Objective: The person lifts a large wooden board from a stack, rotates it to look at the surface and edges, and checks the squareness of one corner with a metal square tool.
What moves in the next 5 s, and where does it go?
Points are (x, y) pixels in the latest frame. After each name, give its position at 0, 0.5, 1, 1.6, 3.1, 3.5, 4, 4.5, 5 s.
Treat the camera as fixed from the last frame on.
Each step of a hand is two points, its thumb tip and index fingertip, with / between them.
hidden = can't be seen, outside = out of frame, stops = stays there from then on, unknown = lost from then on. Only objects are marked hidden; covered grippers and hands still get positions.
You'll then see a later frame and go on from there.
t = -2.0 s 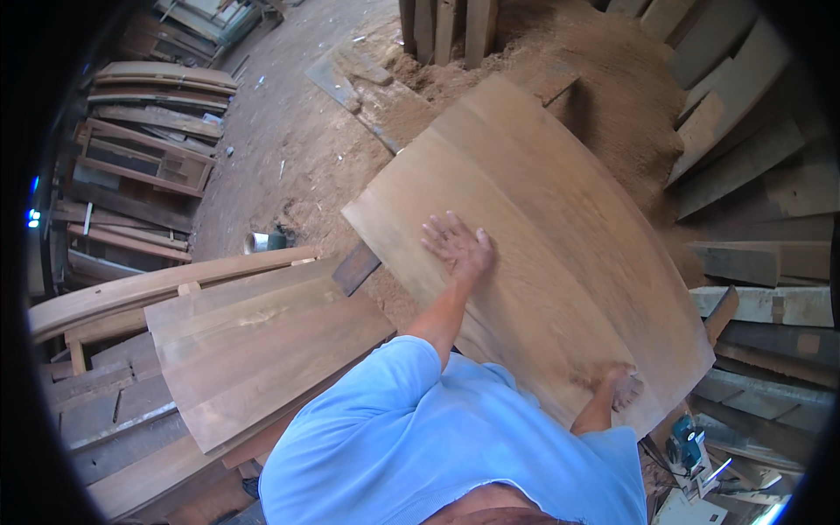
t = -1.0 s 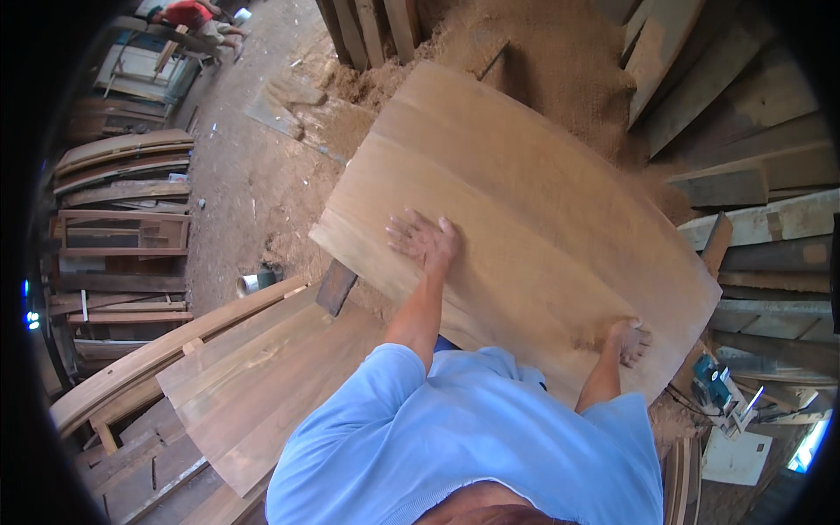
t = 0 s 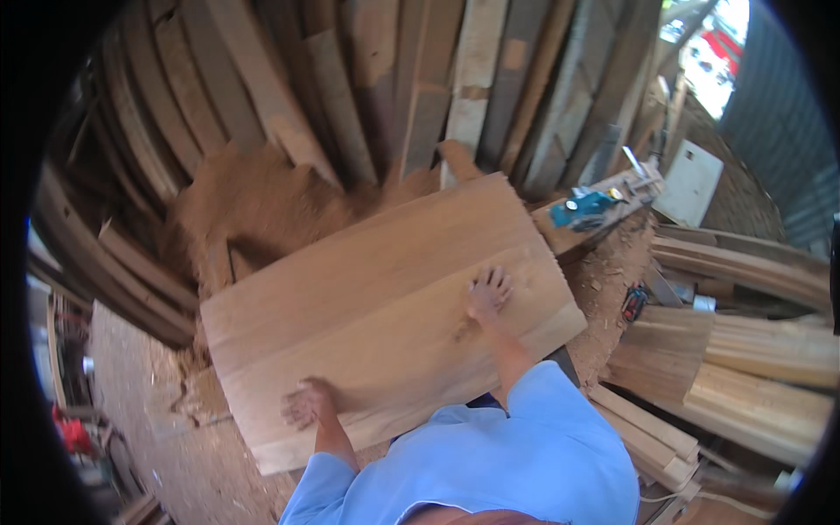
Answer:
left hand: (300, 383)/(281, 400) (310, 361)/(283, 363) (314, 339)/(286, 332) (311, 332)/(283, 325) (349, 371)/(327, 349) (349, 368)/(327, 347) (349, 366)/(327, 347) (350, 359)/(327, 340) (449, 337)/(435, 308)
right hand: (470, 286)/(490, 268) (445, 367)/(454, 342) (494, 362)/(525, 342) (495, 371)/(526, 343) (485, 432)/(490, 432) (481, 401)/(472, 408) (480, 404)/(482, 409) (509, 424)/(513, 430) (527, 437)/(523, 442)

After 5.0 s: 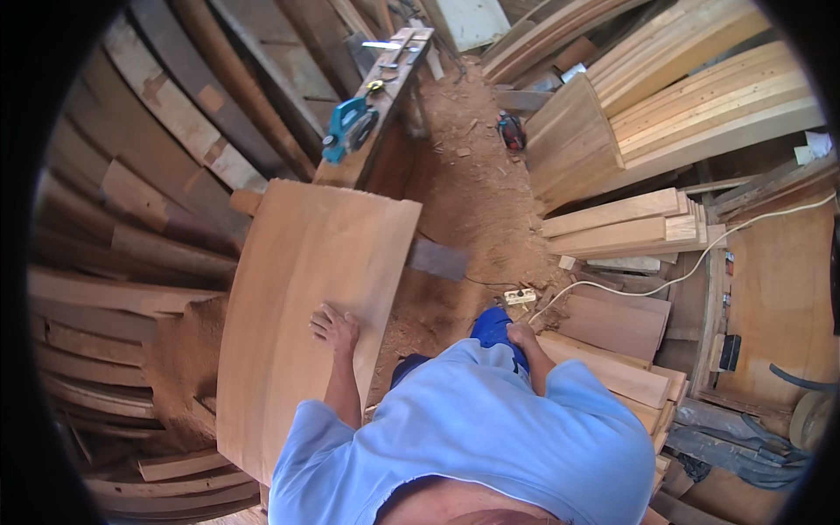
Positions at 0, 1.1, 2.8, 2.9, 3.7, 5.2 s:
left hand: (349, 316)/(321, 307) (386, 265)/(375, 271) (501, 257)/(494, 257) (512, 258)/(505, 258) (487, 264)/(478, 263) (502, 260)/(494, 264)
right hand: (506, 325)/(512, 330) (564, 296)/(564, 306) (634, 390)/(646, 405) (636, 392)/(648, 406) (634, 351)/(642, 365) (662, 379)/(663, 390)

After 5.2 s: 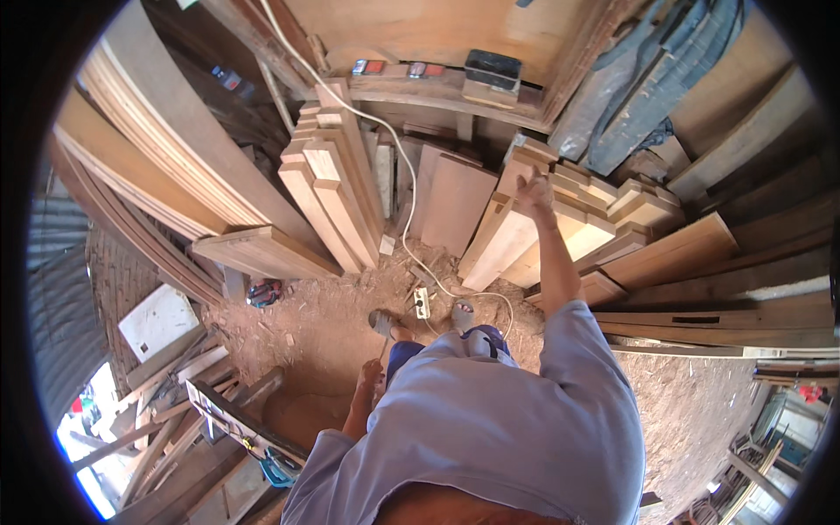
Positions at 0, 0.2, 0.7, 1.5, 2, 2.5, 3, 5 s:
left hand: (377, 358)/(382, 362) (377, 353)/(379, 358) (389, 337)/(389, 335) (527, 193)/(515, 177) (522, 203)/(511, 190) (524, 205)/(514, 194) (524, 207)/(512, 201) (533, 206)/(519, 203)
right hand: (517, 176)/(534, 166) (511, 202)/(531, 185) (512, 205)/(525, 186) (681, 135)/(692, 134) (757, 135)/(743, 137) (767, 141)/(752, 143) (765, 140)/(752, 141) unknown

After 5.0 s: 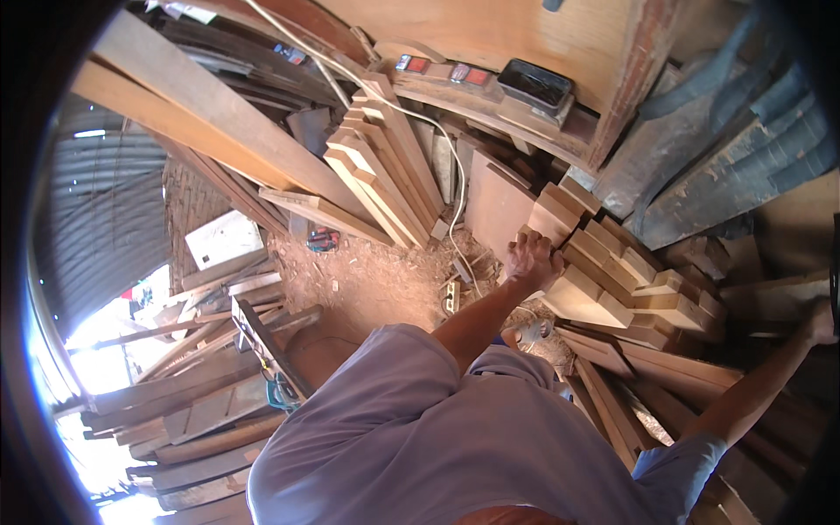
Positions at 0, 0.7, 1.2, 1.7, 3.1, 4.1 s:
left hand: (557, 255)/(546, 245) (559, 257)/(548, 246) (559, 256)/(547, 246) (561, 256)/(548, 246) (385, 339)/(381, 334) (353, 403)/(352, 418)

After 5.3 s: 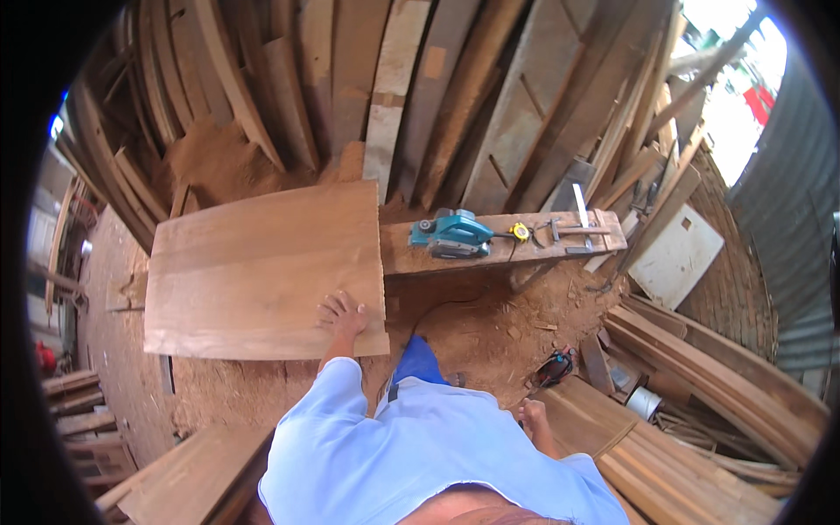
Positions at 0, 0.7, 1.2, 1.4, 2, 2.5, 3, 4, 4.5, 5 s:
grey plank with slanted grooves: (528, 105) (528, 105) (528, 105) (528, 105) (511, 39) (520, 45) (545, 72) (547, 92) stops
left hand: (363, 307)/(339, 292) (348, 274)/(322, 266) (345, 231)/(318, 228) (344, 237)/(317, 233) unknown
right hand: (523, 397)/(519, 405) (515, 237)/(515, 239) (490, 195)/(493, 194) (503, 165)/(508, 162) (505, 74)/(511, 69) (515, 72)/(519, 71) (542, 83)/(544, 79) (504, 103)/(514, 94) stops

